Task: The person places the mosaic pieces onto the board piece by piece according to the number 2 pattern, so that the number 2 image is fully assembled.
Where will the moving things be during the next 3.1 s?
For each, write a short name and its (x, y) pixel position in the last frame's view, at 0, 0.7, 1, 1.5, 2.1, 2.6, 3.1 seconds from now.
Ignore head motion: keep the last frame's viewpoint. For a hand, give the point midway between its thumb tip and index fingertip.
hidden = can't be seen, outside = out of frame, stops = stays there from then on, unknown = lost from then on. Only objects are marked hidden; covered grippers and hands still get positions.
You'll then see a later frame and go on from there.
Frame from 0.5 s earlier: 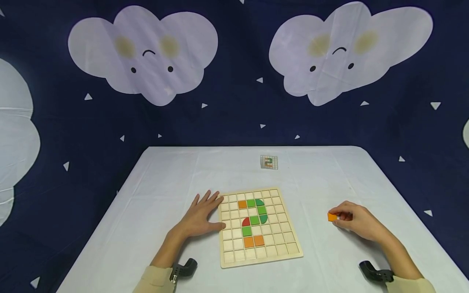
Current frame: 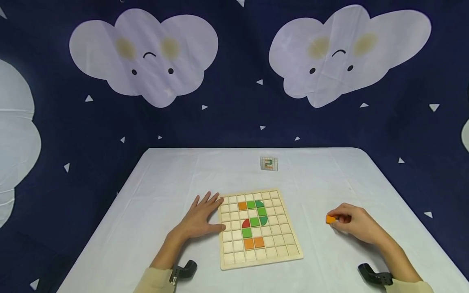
orange square mosaic piece: (331, 220) (319, 218) (314, 220) (304, 222) (288, 226) (280, 228) (274, 234)
right hand: (331, 220) (320, 220) (316, 221) (305, 223) (288, 228) (280, 229) (273, 236)

